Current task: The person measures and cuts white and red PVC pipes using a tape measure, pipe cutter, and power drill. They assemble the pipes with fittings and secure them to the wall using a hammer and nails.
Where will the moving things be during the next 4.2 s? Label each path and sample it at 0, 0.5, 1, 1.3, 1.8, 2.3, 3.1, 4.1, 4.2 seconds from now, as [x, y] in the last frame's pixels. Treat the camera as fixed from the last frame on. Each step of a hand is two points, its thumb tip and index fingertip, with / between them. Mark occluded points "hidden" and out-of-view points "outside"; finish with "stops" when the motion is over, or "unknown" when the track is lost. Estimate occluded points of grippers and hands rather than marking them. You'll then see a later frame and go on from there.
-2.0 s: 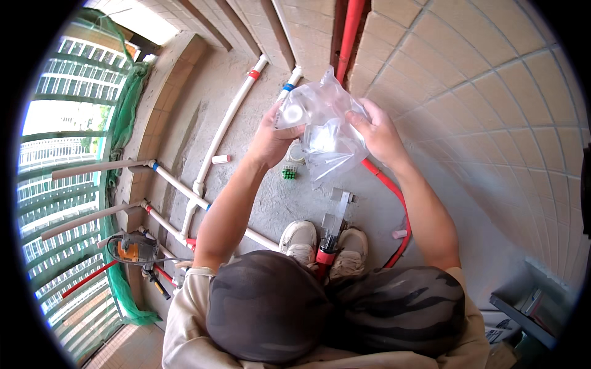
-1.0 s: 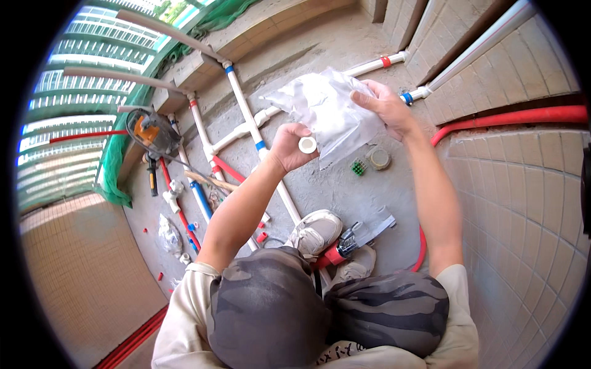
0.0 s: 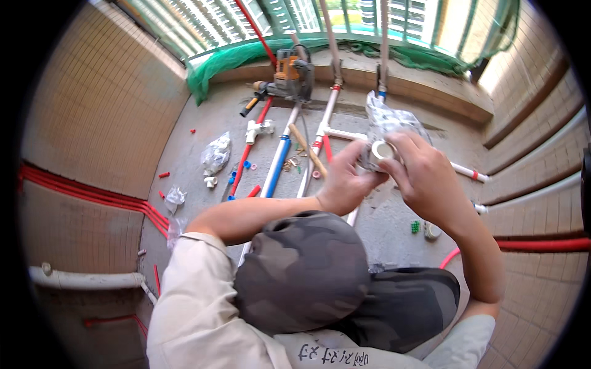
clear plastic bag of fittings: [392, 125] [300, 168] [237, 227] [242, 214] stops
white elbow fitting: [381, 151] [386, 183] [371, 201] [370, 200] [318, 190] [286, 193] [285, 188] stops
left hand: [389, 175]/[382, 158] [292, 182]/[293, 171] [231, 239]/[232, 230] [271, 223]/[270, 208] [320, 199]/[323, 190] [287, 196]/[285, 188] [254, 154]/[252, 156] [352, 205]/[351, 205] [355, 205]/[354, 204]
right hand: [388, 166]/[390, 145] [388, 190]/[391, 173] [371, 201]/[379, 199] [374, 198]/[378, 201] [371, 216]/[375, 205] [448, 267]/[435, 261] [400, 350]/[391, 344] [314, 342]/[310, 360] [316, 345]/[311, 364]

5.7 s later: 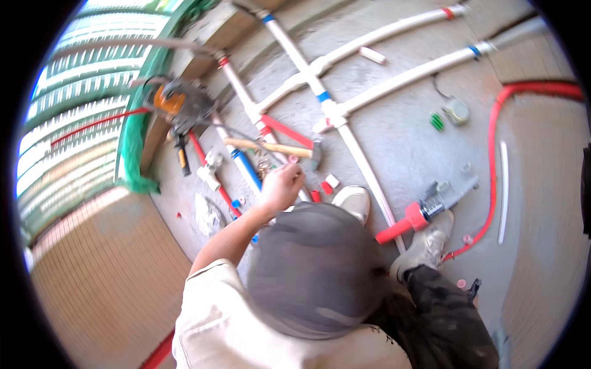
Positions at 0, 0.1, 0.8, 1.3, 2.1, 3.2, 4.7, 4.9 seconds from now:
black pipe cutter: [473, 292] [468, 275] hidden hidden [448, 250] [461, 244] [481, 266] [481, 266]
long white pipe: hidden hidden hidden hidden [458, 295] [468, 301] [484, 309] [471, 302]
tape measure: [456, 112] [456, 112] [456, 112] [456, 112] [456, 112] [505, 190] [463, 278] [450, 289]
left hand: [298, 178]/[294, 176] [298, 186]/[294, 185] [262, 262]/[259, 259] [276, 249]/[276, 246] [319, 124]/[327, 121] [516, 199]/[512, 187] [456, 238]/[464, 234] [435, 219]/[443, 215]
right hand: [409, 263]/[415, 259] [414, 259]/[420, 255] [455, 236]/[462, 224] [451, 246]/[460, 234] [434, 261]/[446, 252] [451, 250]/[457, 248] [457, 271]/[462, 270] [443, 285]/[443, 284]

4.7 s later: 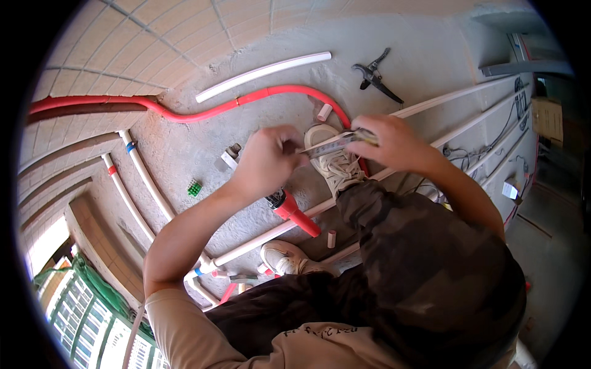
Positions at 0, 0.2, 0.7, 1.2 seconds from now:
long white pipe: [416, 109] [413, 113] [420, 110] [370, 106]
tape measure: [366, 138] [394, 139] [394, 129] [386, 108]
left hand: [300, 163]/[297, 150] [289, 177]/[286, 166] [303, 160]/[301, 151] [230, 161]/[234, 156]
right hand: [355, 149]/[359, 133] [392, 141]/[392, 139] [390, 132]/[393, 128] [386, 109]/[376, 94]

